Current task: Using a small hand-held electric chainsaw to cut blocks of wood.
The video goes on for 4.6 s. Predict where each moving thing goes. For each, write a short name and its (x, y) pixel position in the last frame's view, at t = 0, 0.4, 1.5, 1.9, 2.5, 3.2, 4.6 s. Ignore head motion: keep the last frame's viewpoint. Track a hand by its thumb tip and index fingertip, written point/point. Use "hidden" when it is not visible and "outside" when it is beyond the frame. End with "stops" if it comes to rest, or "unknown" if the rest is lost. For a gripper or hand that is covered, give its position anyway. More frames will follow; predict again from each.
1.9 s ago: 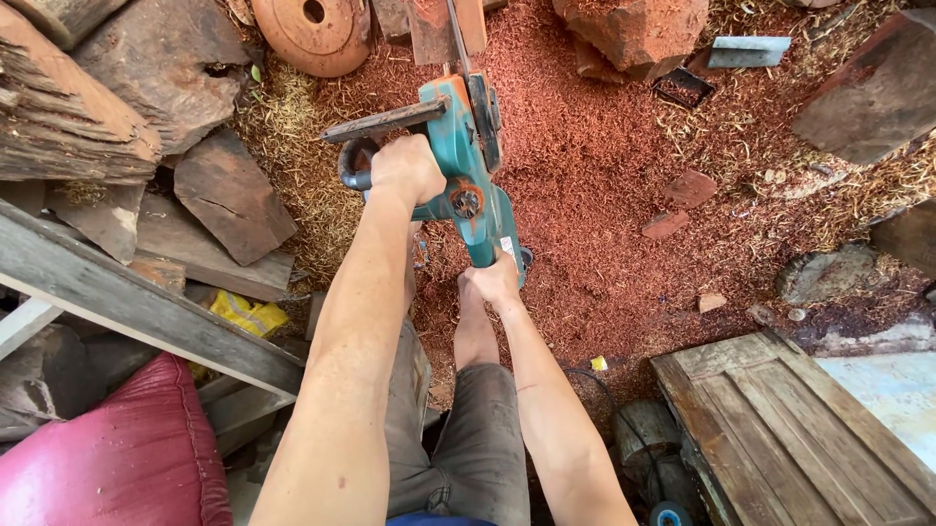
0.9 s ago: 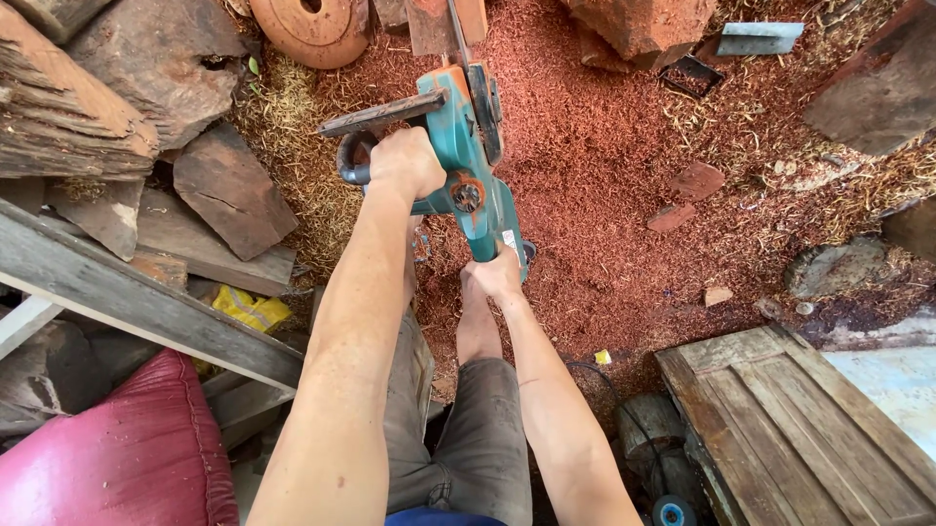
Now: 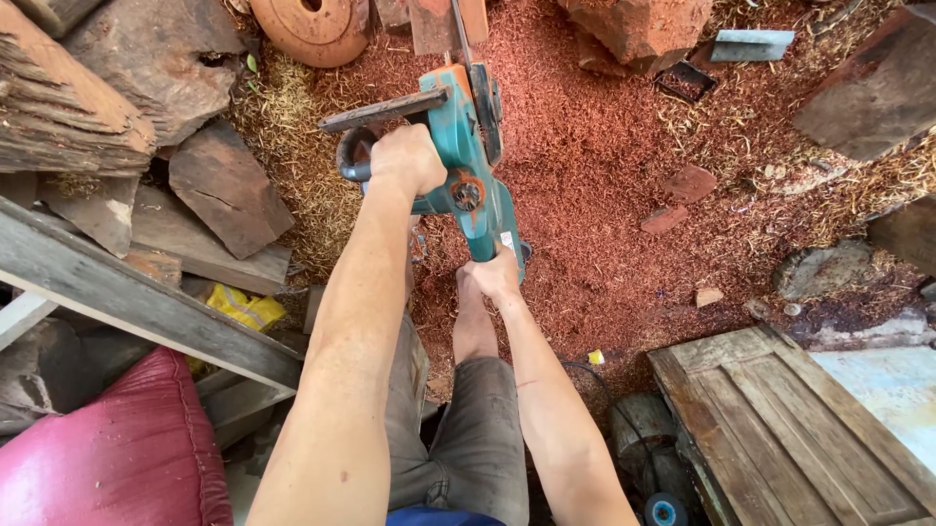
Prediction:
left hand: (428, 168)/(422, 154) (429, 169)/(423, 153) (472, 184)/(426, 146) (472, 157)/(437, 158) (474, 156)/(442, 166) (475, 151)/(448, 162) (471, 157)/(445, 163)
right hand: (467, 267)/(475, 256) (468, 266)/(476, 254) (472, 263)/(477, 251) (470, 261)/(474, 250) (469, 258)/(473, 245) (471, 250)/(473, 232) (470, 243)/(470, 224)

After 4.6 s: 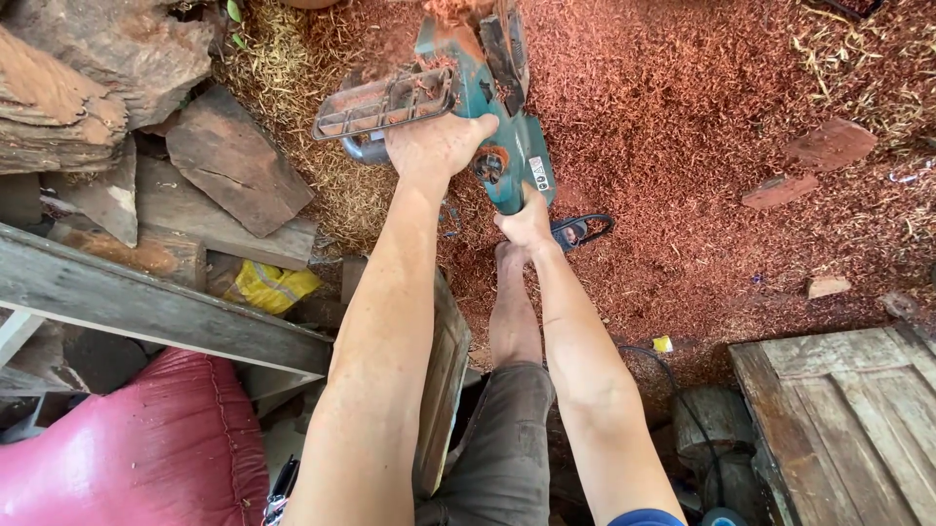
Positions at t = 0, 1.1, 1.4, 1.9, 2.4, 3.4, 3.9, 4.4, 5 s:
left hand: (489, 124)/(460, 128) (493, 126)/(449, 98) (491, 126)/(456, 122) (491, 124)/(436, 87) (492, 123)/(448, 88) (493, 126)/(453, 117) (494, 128)/(449, 124) (497, 125)/(458, 123) (495, 124)/(454, 116)
right hand: (499, 215)/(500, 192) (497, 211)/(498, 188) (498, 208)/(497, 185) (498, 205)/(498, 182) (497, 205)/(496, 178) (494, 211)/(502, 185) (490, 235)/(519, 215) (499, 231)/(522, 218) (500, 236)/(522, 224)

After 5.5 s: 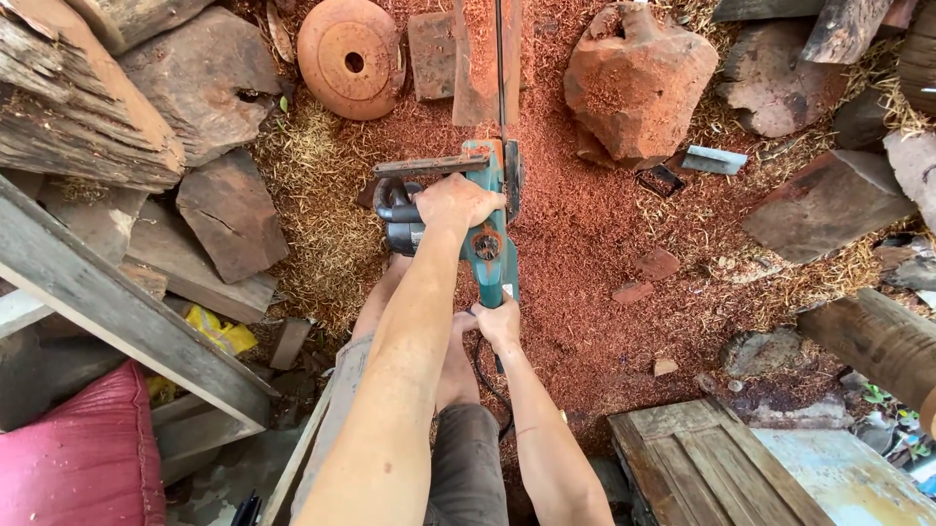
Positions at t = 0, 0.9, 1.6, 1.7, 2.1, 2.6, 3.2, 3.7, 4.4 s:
teal electric chainsaw: (488, 194) (488, 190) (487, 191) (488, 193) (477, 195) (465, 202) (460, 198) (458, 191) (468, 203)
left hand: (501, 207)/(465, 202) (502, 206)/(463, 198) (506, 206)/(465, 196) (506, 208)/(465, 197) (497, 207)/(452, 202) (483, 206)/(440, 201) (481, 201)/(442, 201) (479, 200)/(437, 203) (483, 211)/(431, 188)
right hand: (476, 306)/(483, 300) (477, 307)/(486, 300) (471, 309)/(484, 299) (470, 310)/(482, 300) (468, 304)/(475, 294) (464, 299)/(470, 287) (466, 290)/(471, 271) (462, 291)/(468, 274) (456, 303)/(480, 281)

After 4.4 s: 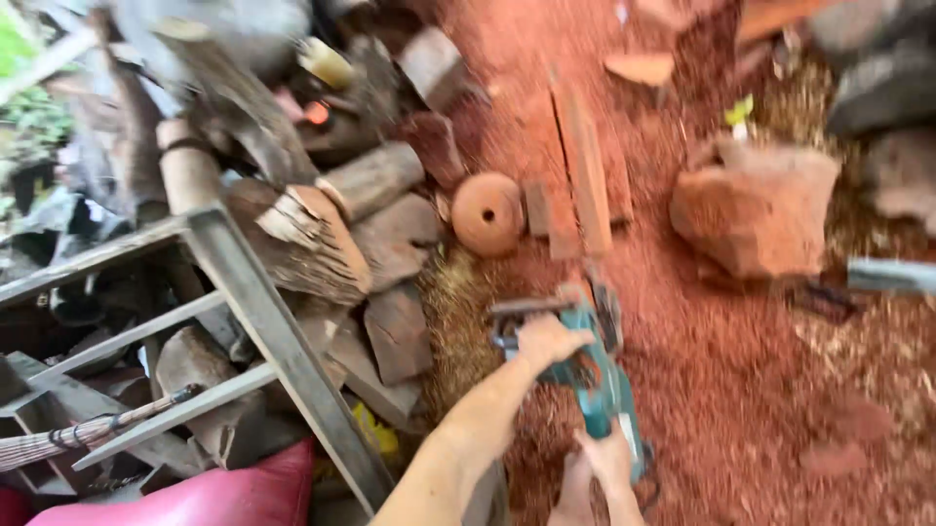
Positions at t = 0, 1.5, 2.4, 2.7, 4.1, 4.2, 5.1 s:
teal electric chainsaw: (584, 333) (600, 319) stops
left hand: (591, 337)/(548, 318) (570, 331)/(571, 323) stops
right hand: (576, 431)/(603, 413) (591, 426)/(613, 422) (593, 431)/(611, 429) stops

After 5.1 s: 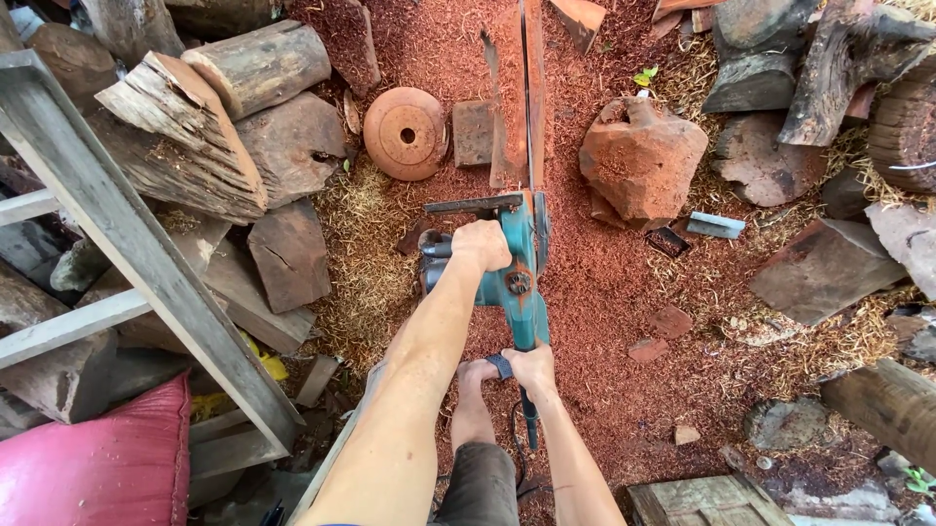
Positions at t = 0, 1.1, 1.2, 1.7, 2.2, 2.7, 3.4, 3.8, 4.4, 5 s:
teal electric chainsaw: (518, 243) (517, 241) (517, 241) (518, 244) (521, 249) (518, 250) (514, 251) (513, 250) (513, 274) (569, 321)
left hand: (495, 251)/(492, 249) (497, 250)/(495, 246) (497, 251)/(495, 247) (496, 252)/(494, 248) (529, 262)/(495, 254) (522, 265)/(488, 257) (517, 263)/(479, 254) (517, 263)/(483, 257) (513, 289)/(476, 280) (566, 330)/(536, 316)
right hand: (506, 351)/(513, 348) (507, 353)/(512, 352) (507, 353)/(512, 352) (506, 354)/(511, 350) (492, 359)/(503, 354) (493, 360)/(498, 348) (489, 361)/(496, 346) (489, 361)/(496, 348) (493, 369)/(506, 363) (509, 498)/(532, 493)

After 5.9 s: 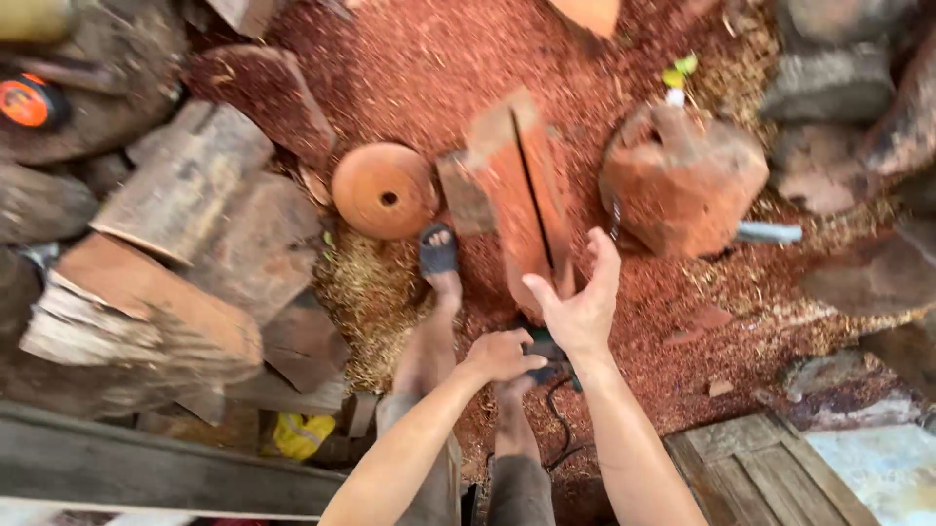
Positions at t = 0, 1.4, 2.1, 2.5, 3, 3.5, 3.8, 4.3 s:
teal electric chainsaw: (547, 355) (607, 329) (589, 341) (566, 339) (600, 444) (622, 469) (592, 436) (586, 401)
long reddish wood block with saw cut: (524, 202) (537, 188) (489, 225) (489, 225) (489, 225) (489, 225) (489, 225) (489, 206)
left hand: (544, 364)/(528, 344) (486, 185)/(473, 169) (500, 375)/(490, 342) (546, 274)/(490, 232) (604, 307)/(590, 296) (530, 239)/(481, 210) (603, 312)/(593, 276) (509, 223)/(420, 192)
right hand: (533, 278)/(595, 233) (475, 281)/(495, 241) (555, 368)/(561, 366) (532, 357)/(533, 350) (596, 468)/(593, 457) (629, 501)/(625, 490) (596, 475)/(590, 479) (588, 429)/(577, 416)

